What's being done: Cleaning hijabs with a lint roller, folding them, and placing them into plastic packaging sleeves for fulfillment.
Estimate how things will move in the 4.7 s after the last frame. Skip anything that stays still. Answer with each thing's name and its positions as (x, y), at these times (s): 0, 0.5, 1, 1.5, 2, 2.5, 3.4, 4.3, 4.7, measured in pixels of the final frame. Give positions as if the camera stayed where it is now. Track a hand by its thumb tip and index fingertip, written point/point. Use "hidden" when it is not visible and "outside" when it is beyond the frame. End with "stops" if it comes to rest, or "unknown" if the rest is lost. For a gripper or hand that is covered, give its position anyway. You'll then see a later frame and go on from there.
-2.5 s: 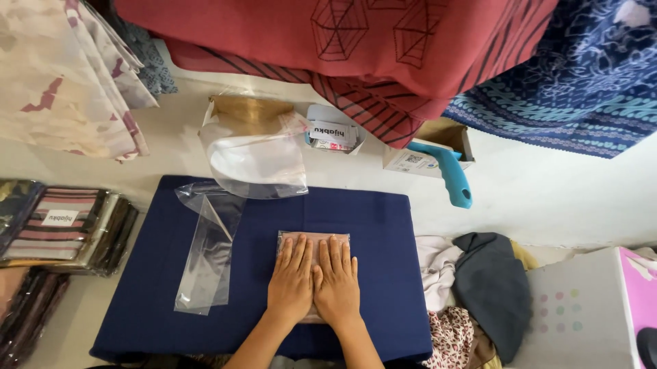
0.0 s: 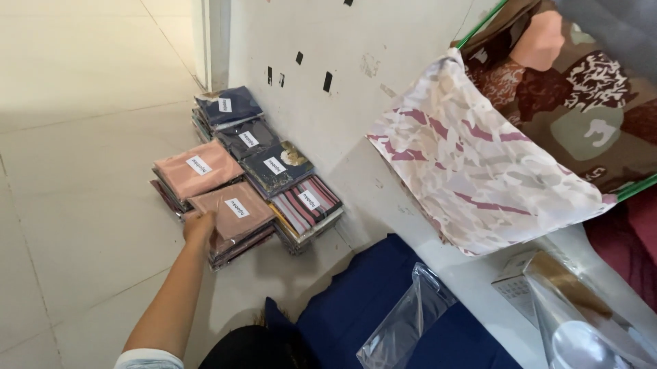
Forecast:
packaged dusty-pink hijab: (232, 213) (227, 215) (219, 209) stops
left hand: (216, 214)/(207, 215) (204, 228)/(185, 215) (296, 245)/(284, 221) outside outside outside outside outside (449, 362)/(448, 336)

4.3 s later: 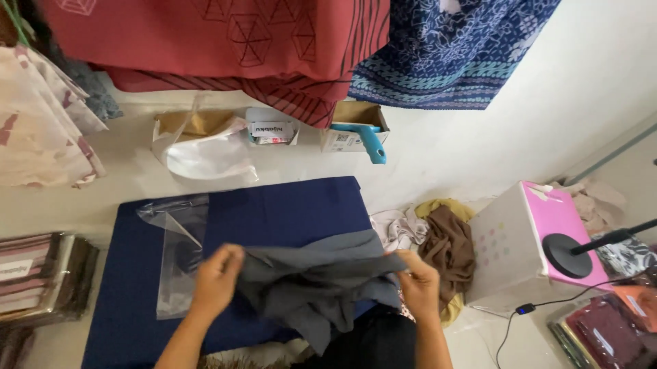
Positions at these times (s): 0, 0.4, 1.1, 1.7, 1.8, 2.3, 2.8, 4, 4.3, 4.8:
dark grey hijab: (313, 285) (314, 288) (293, 297) (273, 299) (274, 299) (279, 306) outside (272, 290) (269, 257) (264, 246)
left hand: (239, 257)/(244, 259) (224, 241)/(213, 227) (283, 266)/(289, 260) (141, 262)/(166, 255) (127, 264)/(164, 261) (204, 350)/(214, 332) outside (89, 241)/(84, 240) (151, 216)/(144, 215) (179, 170)/(163, 127)
right hand: (390, 268)/(386, 256) (430, 260)/(429, 259) (336, 311)/(332, 292) (363, 281)/(363, 275) (367, 272)/(365, 267) (340, 287)/(339, 281) unknown

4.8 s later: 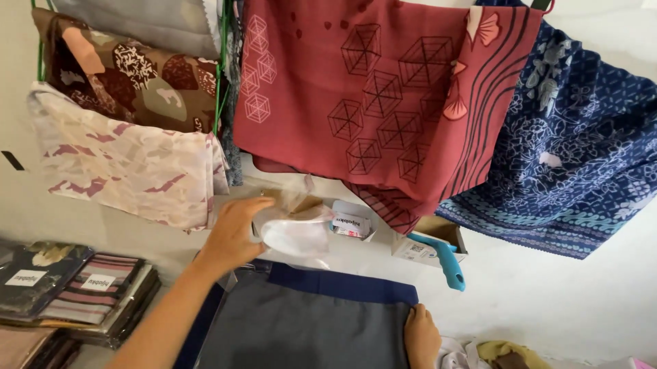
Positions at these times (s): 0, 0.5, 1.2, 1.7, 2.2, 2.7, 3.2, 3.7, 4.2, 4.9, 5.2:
dark grey hijab: (308, 330) (308, 330) (308, 325) (307, 327) (316, 326) (316, 328) (314, 329) (308, 327) (302, 332) (302, 351) (306, 352)
clear plastic sleeve: (238, 277) (238, 277) (238, 277) (238, 277) (238, 277) (238, 277) (238, 277) (238, 277) (238, 277) (210, 305) (205, 297)
bundle of clear plastic sleeves: (295, 232) (285, 197) (284, 188) (291, 192) (295, 191) (291, 193) (292, 193) (292, 192) (290, 199) stops
left hand: (268, 243)/(271, 207) (265, 200)/(269, 195) (273, 204)/(274, 201) (286, 203)/(250, 168) (292, 208)/(293, 187) (310, 208)/(299, 179) (314, 217)/(312, 209) (309, 216)/(311, 218) (257, 225)/(253, 224) (193, 257)/(198, 256) (171, 254)/(177, 257)
right hand: (412, 313)/(416, 314) (412, 316)/(416, 318) (410, 315)/(415, 315) (411, 313)/(415, 315) (412, 313)/(416, 315) (412, 314)/(416, 315) (413, 315)/(417, 317) (412, 317)/(416, 318) (411, 317)/(415, 318) (407, 314)/(414, 314) (414, 314)/(433, 308)

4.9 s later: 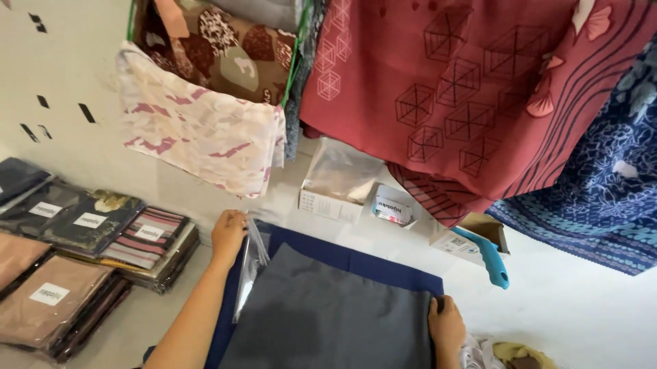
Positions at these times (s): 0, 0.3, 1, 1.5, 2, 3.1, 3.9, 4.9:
dark grey hijab: (334, 318) (338, 318) (348, 303) stops
clear plastic sleeve: (250, 264) (247, 258) (241, 270) (279, 302) (278, 297) (268, 317) (309, 166) (303, 158)
left hand: (241, 217)/(244, 217) (227, 210)/(232, 214) (211, 201)/(219, 204) (264, 295)/(268, 281) (261, 296)/(266, 293) (259, 294)/(261, 273) (189, 266)/(196, 256) (156, 264)/(172, 252)
right hand: (435, 301)/(441, 303) (442, 302)/(461, 299) (292, 251)/(289, 249) (321, 292)/(320, 282) (323, 306)/(319, 308) (314, 303)/(322, 281) (377, 170)/(373, 152) (375, 156)/(370, 143)

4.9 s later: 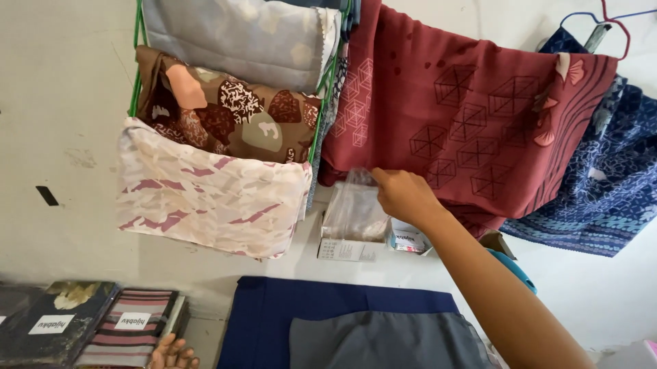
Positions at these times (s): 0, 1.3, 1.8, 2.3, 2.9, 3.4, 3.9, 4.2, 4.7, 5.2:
dark grey hijab: (380, 343) (380, 343) (380, 343) (380, 343) (380, 343) (380, 343) (380, 343) (380, 343) outside outside
left hand: (153, 349)/(171, 331) (344, 250)/(335, 227) (341, 245)/(331, 231) (338, 238)/(338, 229) (335, 226)/(333, 216) (334, 225)/(335, 218) (329, 230)/(334, 229) (293, 314)/(296, 310) (304, 345)/(293, 321) (282, 316)/(271, 317)
right hand: (386, 189)/(379, 178) (381, 183)/(368, 179) (376, 200)/(366, 178) (378, 207)/(373, 178) (373, 221)/(396, 192) (375, 233)/(395, 206) (375, 235)/(391, 208) (413, 311)/(423, 288) (431, 366)/(434, 340) (454, 319)/(458, 314)

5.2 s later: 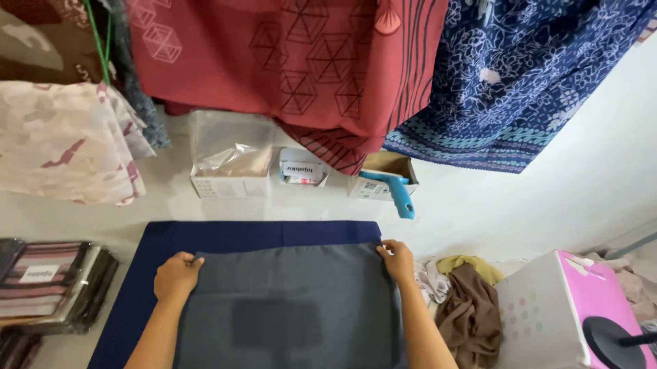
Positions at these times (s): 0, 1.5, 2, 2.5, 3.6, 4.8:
dark grey hijab: (289, 307) (266, 280) (275, 281) (251, 304) stops
blue lint roller: (395, 190) (395, 190) (395, 190) (395, 190) (151, 275) (233, 267)
left hand: (200, 262)/(191, 263) (163, 225)/(156, 225) (184, 239)/(173, 233) (76, 299)/(90, 293) (81, 323)/(81, 315) (189, 308)/(176, 285)
right hand: (379, 249)/(384, 243) (375, 215)/(382, 221) (366, 230)/(377, 228) (406, 175)/(417, 168) (178, 288)/(172, 270) (250, 294)/(249, 271)

